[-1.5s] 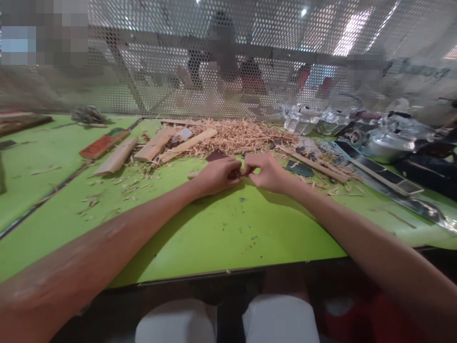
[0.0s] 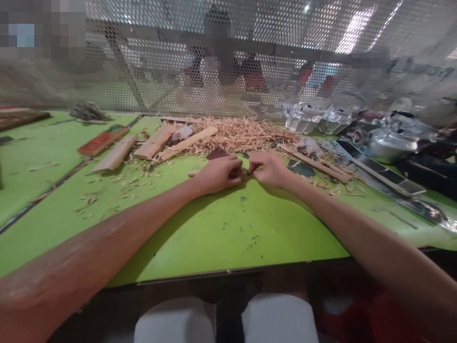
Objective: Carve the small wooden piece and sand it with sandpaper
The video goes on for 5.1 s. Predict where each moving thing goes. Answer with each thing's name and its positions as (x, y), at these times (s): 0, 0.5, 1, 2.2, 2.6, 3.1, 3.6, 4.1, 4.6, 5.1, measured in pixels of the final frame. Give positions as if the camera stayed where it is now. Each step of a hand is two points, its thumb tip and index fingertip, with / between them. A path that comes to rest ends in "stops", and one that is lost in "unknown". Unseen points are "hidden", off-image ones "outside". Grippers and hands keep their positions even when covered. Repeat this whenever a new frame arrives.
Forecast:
right hand: (253, 173)/(252, 176) (251, 174)/(251, 178) (249, 173)/(251, 176) (252, 175)/(251, 178) (255, 171)/(252, 175) (248, 174)/(250, 176) (243, 177)/(250, 177) (243, 175)/(250, 175) (247, 174)/(249, 176) (249, 174)/(249, 176)

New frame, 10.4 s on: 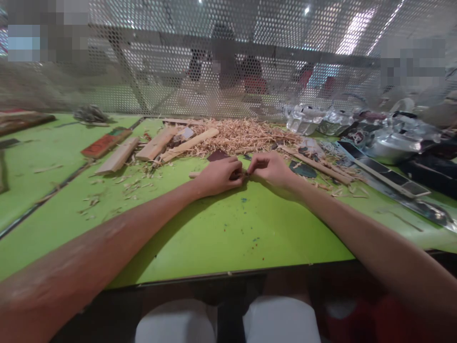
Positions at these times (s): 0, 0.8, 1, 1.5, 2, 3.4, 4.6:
right hand: (240, 176)/(249, 176) (246, 177)/(249, 175) (244, 173)/(250, 173) (244, 177)/(248, 175) (244, 177)/(248, 175) (244, 175)/(248, 176) (251, 173)/(247, 178)

